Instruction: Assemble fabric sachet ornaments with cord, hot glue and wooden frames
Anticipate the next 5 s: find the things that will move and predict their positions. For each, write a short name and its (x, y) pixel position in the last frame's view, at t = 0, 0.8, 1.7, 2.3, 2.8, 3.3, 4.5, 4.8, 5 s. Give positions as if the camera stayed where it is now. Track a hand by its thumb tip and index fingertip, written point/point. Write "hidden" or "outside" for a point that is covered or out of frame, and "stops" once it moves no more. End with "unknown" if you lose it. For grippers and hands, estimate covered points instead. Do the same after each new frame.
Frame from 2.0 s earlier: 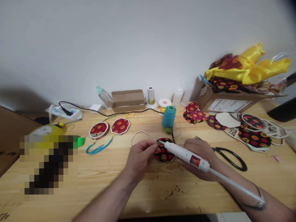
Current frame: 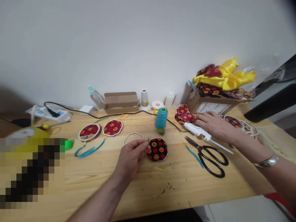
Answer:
white hot glue gun: (197, 131) (197, 138) (198, 119) (197, 124) stops
olive green cord loop: (148, 141) (148, 140) (149, 139) (148, 140) (142, 140) (145, 146) (152, 140) stops
left hand: (150, 143)/(149, 143) (150, 142)/(149, 143) (150, 142)/(149, 143) (150, 142)/(149, 142) (145, 141)/(145, 142) (148, 149)/(147, 148) (152, 141)/(153, 141) stops
right hand: (200, 124)/(195, 125) (200, 130)/(193, 132) (199, 124)/(198, 130) (202, 124)/(206, 126) (161, 156)/(162, 141) (161, 160)/(162, 136) (162, 148)/(159, 146) stops

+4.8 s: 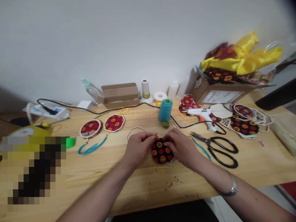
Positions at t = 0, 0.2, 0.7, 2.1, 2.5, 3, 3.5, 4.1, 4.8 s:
olive green cord loop: (156, 134) (156, 135) (157, 137) (158, 137) (160, 136) (162, 137) (162, 138) (162, 138) hidden
left hand: (157, 137)/(159, 137) (157, 137)/(159, 138) (158, 139)/(160, 141) (158, 139)/(160, 140) (157, 136)/(160, 138) (159, 134)/(159, 137) (161, 135)/(159, 143) stops

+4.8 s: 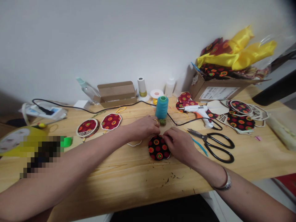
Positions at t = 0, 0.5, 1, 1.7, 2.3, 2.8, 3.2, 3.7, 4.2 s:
left hand: (159, 134)/(158, 140) (158, 133)/(155, 138) (156, 133)/(155, 137) (156, 133)/(156, 137) (148, 135)/(156, 131) (152, 146)/(158, 137) (151, 146)/(158, 139) (150, 146)/(156, 136) (148, 140)/(151, 134)
right hand: (163, 136)/(164, 139) (163, 143)/(159, 138) (162, 144)/(158, 139) (163, 145)/(159, 138) (163, 145)/(158, 140) (163, 144)/(159, 141) (163, 144)/(160, 142) (167, 140)/(164, 137) (168, 137)/(165, 136)

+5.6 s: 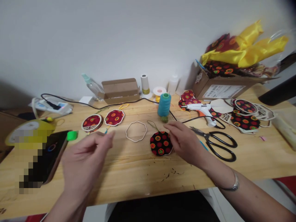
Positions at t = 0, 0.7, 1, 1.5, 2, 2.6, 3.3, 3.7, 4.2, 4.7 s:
blue tassel with yellow cord: (203, 145) (203, 145) (196, 135) (179, 147) (164, 161) (170, 191) (161, 179) (164, 169) (144, 159) (139, 168)
left hand: (119, 139)/(114, 148) (155, 159)/(156, 162) (155, 158)/(158, 158) (173, 161)/(182, 164) (167, 156)/(170, 163) (178, 177)/(179, 180) (167, 158)/(166, 169) (168, 163)/(171, 168) (149, 156)/(150, 155) (149, 148)/(150, 148)
right hand: (173, 134)/(163, 127) (185, 155)/(190, 165) (194, 136)/(194, 136) (182, 146)/(181, 151) (169, 164)/(166, 169) (169, 173)/(167, 171) (170, 153)/(170, 156) (169, 157)/(170, 161) (175, 150)/(170, 142) (172, 150)/(171, 134)

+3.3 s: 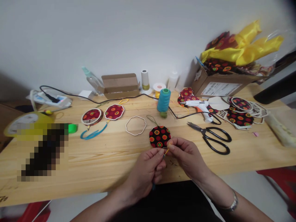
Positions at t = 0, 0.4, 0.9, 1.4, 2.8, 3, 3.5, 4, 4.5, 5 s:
blue tassel with yellow cord: (160, 166) (163, 158) (144, 149) (138, 157) (151, 147) (151, 147) (153, 149) (160, 154) (159, 147) (159, 145)
left hand: (165, 149)/(164, 160) (166, 154)/(168, 159) (148, 148)/(148, 148) (148, 140)/(148, 141) (153, 149)/(154, 149) (153, 149)/(155, 149) (153, 151)/(156, 152) (157, 157)/(163, 156) (155, 151)/(162, 150) (155, 148)/(160, 148)
right hand: (168, 145)/(168, 148) (167, 148)/(168, 152) (173, 143)/(168, 136) (169, 143)/(169, 128) (167, 142)/(163, 146) (167, 142)/(163, 145) (166, 142)/(163, 145) (166, 137)/(165, 143) (198, 117)/(198, 120) (216, 109)/(214, 112)

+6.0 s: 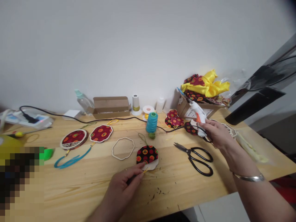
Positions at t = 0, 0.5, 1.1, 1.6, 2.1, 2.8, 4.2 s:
white hot glue gun: (199, 113) (213, 114) (177, 124) (163, 121) (168, 140) (180, 178) (173, 182)
right hand: (198, 124)/(197, 125) (203, 127)/(199, 122) (169, 131)/(169, 130) (152, 130)/(155, 126) unknown

